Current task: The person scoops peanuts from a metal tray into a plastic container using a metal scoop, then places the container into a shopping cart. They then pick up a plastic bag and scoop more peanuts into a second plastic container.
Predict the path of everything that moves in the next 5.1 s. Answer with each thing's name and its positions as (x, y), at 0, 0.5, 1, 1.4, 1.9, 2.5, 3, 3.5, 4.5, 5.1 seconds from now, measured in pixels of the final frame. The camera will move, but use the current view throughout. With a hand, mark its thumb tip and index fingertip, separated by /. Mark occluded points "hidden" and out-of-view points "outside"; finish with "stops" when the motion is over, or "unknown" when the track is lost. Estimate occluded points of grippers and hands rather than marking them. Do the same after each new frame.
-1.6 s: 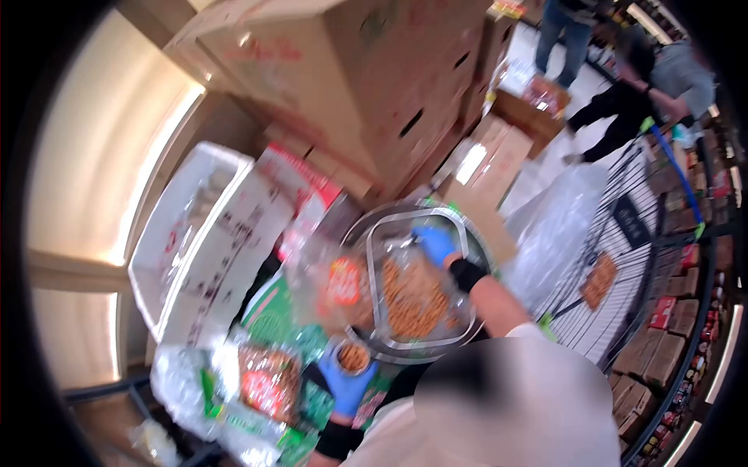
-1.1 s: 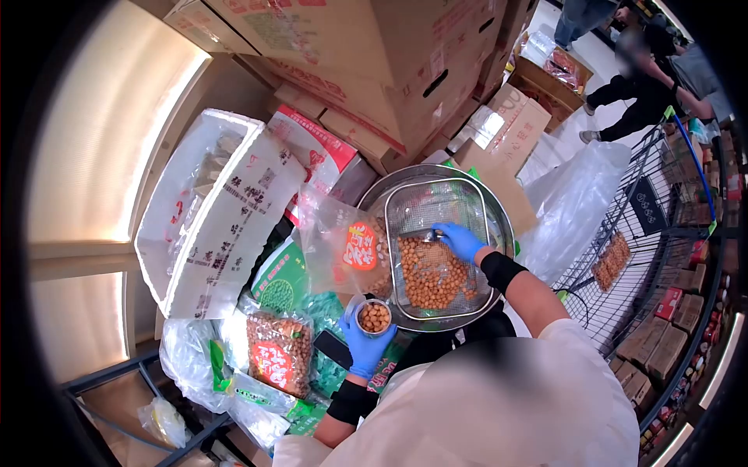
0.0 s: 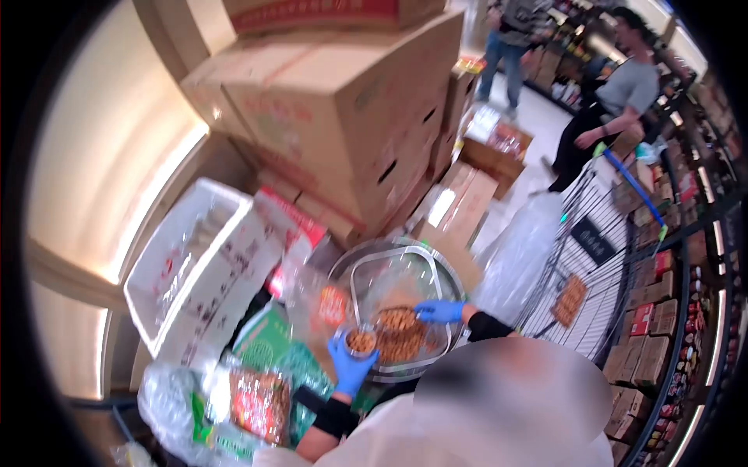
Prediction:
clear round plastic container of peanuts: (361, 342) (383, 334) (398, 331) (388, 329) (382, 319) (370, 331) (363, 356) (350, 363) (358, 369) (359, 369)
metal scoop: (399, 316) (412, 320) (408, 323) (402, 319) (432, 291) (428, 307) (433, 306) (385, 269) (393, 333) (398, 341)
left hand: (375, 350)/(349, 329) (396, 339)/(374, 319) (398, 343)/(382, 319) (400, 337)/(381, 319) (397, 331)/(367, 308) (383, 338)/(351, 320) (376, 362)/(345, 341) (365, 366)/(336, 346) (374, 373)/(346, 353) (373, 374)/(348, 356)
right hand: (418, 316)/(413, 308) (435, 312)/(430, 307) (408, 316)/(414, 304) (406, 298)/(407, 295) (478, 265)/(477, 254) (442, 297)/(443, 291) (436, 302)/(442, 296) (398, 270)/(397, 264) (412, 327)/(410, 324) (420, 336)/(418, 333)

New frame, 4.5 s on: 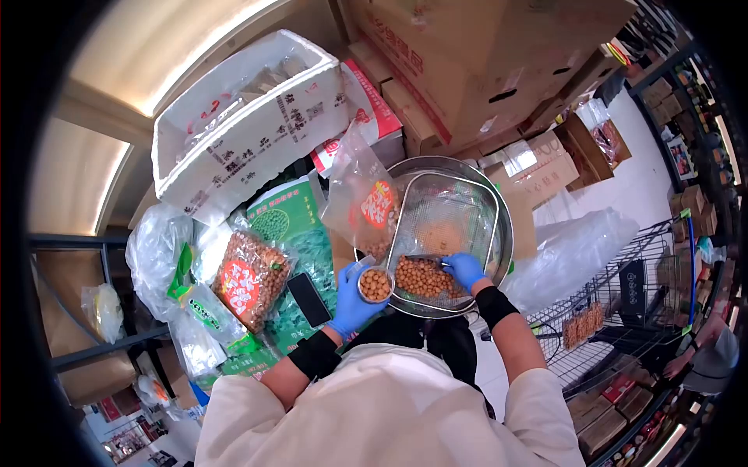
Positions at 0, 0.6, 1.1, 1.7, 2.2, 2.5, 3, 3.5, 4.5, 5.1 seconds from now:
clear round plastic container of peanuts: (374, 285) (374, 286) (383, 274) (416, 261) (427, 259) (426, 256) (409, 257) (392, 266) (374, 271) (372, 274)
metal scoop: (422, 262) (423, 272) (434, 267) (446, 263) (461, 262) (474, 254) (478, 248) (453, 230) (452, 243) (456, 249)
left hand: (389, 297)/(371, 262) (386, 297)/(370, 266) (392, 290)/(375, 254) (427, 274)/(412, 238) (436, 276)/(421, 239) (436, 272)/(417, 236) (425, 270)/(401, 234) (405, 278)/(383, 243) (390, 285)/(368, 252) (388, 286)/(367, 255)
right hand: (444, 265)/(443, 261) (446, 278)/(446, 274) (452, 275)/(452, 270) (472, 270)/(479, 267) (490, 269)/(494, 265) (510, 262)/(512, 258) (492, 252)/(496, 253) (476, 241)/(473, 233) (480, 258)/(476, 249) (478, 267)/(476, 259)

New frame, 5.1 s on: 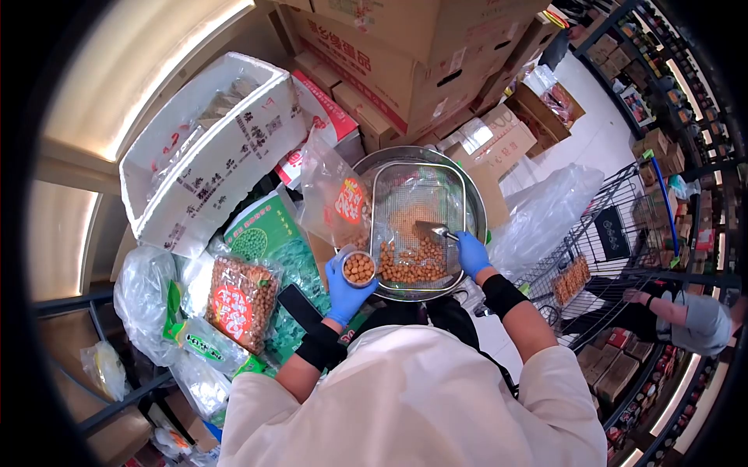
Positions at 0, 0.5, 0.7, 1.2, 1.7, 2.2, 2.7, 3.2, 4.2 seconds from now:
clear round plastic container of peanuts: (358, 269) (359, 267) (361, 266) (364, 265) (366, 267) (367, 266) (363, 257) (401, 246) (401, 251)
metal scoop: (432, 230) (436, 245) (442, 237) (443, 265) (428, 270) (414, 268) (425, 255) (426, 245) (462, 229)
left hand: (375, 278)/(349, 252) (377, 278)/(350, 251) (377, 278)/(351, 251) (378, 277)/(354, 248) (380, 277)/(357, 249) (381, 278)/(357, 249) (376, 267)/(351, 237) (414, 258)/(394, 225) (413, 266)/(390, 231)
right hand: (457, 243)/(453, 236) (462, 259)/(458, 249) (464, 254)/(461, 245) (464, 278)/(464, 272) (453, 277)/(450, 271) (437, 271)/(435, 267) (451, 264)/(446, 260) (464, 254)/(464, 248) (492, 228)/(491, 227)

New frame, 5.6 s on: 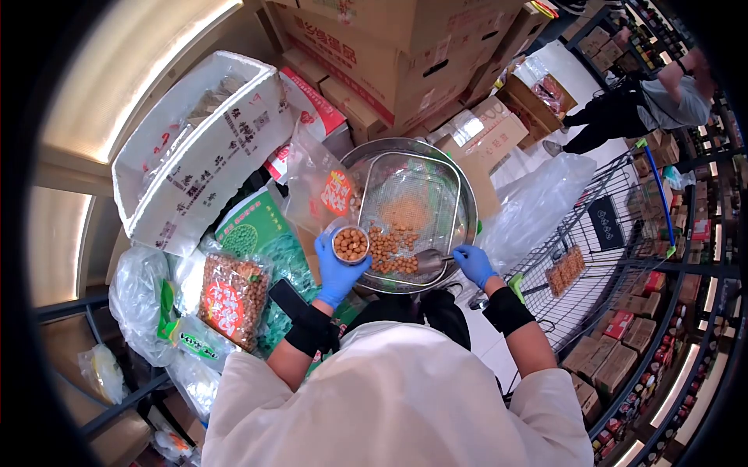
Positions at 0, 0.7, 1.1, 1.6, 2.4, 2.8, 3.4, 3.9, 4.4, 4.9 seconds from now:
clear round plastic container of peanuts: (351, 244) (333, 252) (330, 255) (328, 262) (331, 259) (335, 259) (336, 258) (345, 256) (379, 232) (397, 223)
metal scoop: (430, 260) (414, 251) (406, 228) (389, 222) (387, 229) (386, 237) (387, 243) (390, 237) (416, 212) (422, 219)
left hand: (368, 255)/(335, 226) (354, 261)/(319, 234) (350, 265)/(314, 239) (348, 270)/(312, 244) (353, 269)/(316, 243) (355, 269)/(321, 241) (353, 268)/(322, 242) (360, 266)/(333, 239) (390, 246)/(364, 216) (409, 237)/(388, 206)
right hand: (453, 250)/(454, 248) (438, 244)/(440, 244) (431, 231)/(429, 224) (419, 226)/(416, 221) (418, 230)/(414, 224) (415, 243)/(410, 236) (415, 248)/(409, 243) (419, 245)/(412, 245) (454, 224)/(444, 222) (465, 223)/(464, 218)

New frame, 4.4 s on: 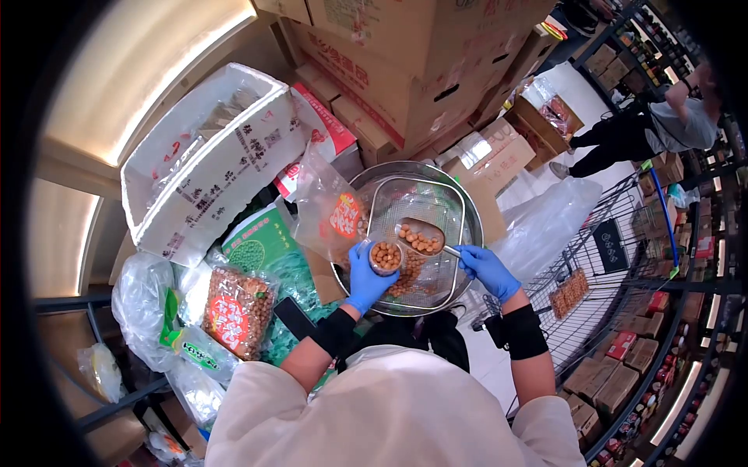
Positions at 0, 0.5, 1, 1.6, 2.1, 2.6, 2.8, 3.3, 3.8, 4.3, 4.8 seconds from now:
clear round plastic container of peanuts: (386, 256) (404, 248) (421, 252) (413, 252) (412, 249) (424, 247) (425, 247) (418, 255) (380, 269) (360, 279) (348, 289)
metal scoop: (423, 237) (429, 246) (454, 252) (438, 244) (441, 235) (467, 235) (473, 234) (461, 244) (460, 243) (441, 252) (424, 248)
left hand: (396, 270)/(372, 240) (416, 261)/(396, 230) (428, 265)/(412, 234) (418, 271)/(402, 234) (420, 265)/(403, 229) (439, 266)/(422, 229) (438, 264)/(415, 225) (433, 272)/(409, 236) (396, 280)/(367, 250) (378, 289)/(345, 263) (365, 298)/(338, 271)
right hand: (460, 250)/(451, 248) (472, 251)/(470, 246) (475, 244)/(475, 245) (429, 238)/(433, 226) (437, 228)/(438, 227) (488, 210)/(474, 208) (517, 207)/(488, 204) (503, 217)/(473, 215) (490, 222)/(467, 222) (451, 229)/(453, 232) (438, 226)/(440, 225)

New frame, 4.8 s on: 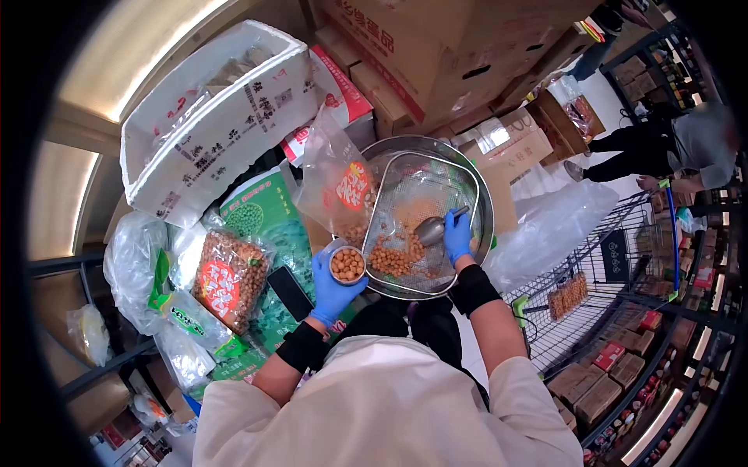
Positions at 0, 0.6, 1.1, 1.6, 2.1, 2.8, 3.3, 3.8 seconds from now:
clear round plastic container of peanuts: (347, 265) (356, 255) (394, 236) (411, 233) stops
metal scoop: (431, 230) (418, 242) (440, 217) (444, 216) (448, 216) (447, 220) (447, 229) (436, 232)
left hand: (365, 277)/(339, 245) (370, 267)/(347, 233) (403, 250)/(383, 215) (419, 247)/(400, 209) stops
right hand: (448, 209)/(450, 209) (439, 216)/(435, 220) (474, 186)/(467, 187) (470, 194)/(470, 188) (488, 193)/(485, 189) (486, 209)/(485, 201) (484, 220)/(484, 213) (482, 220)/(480, 211)

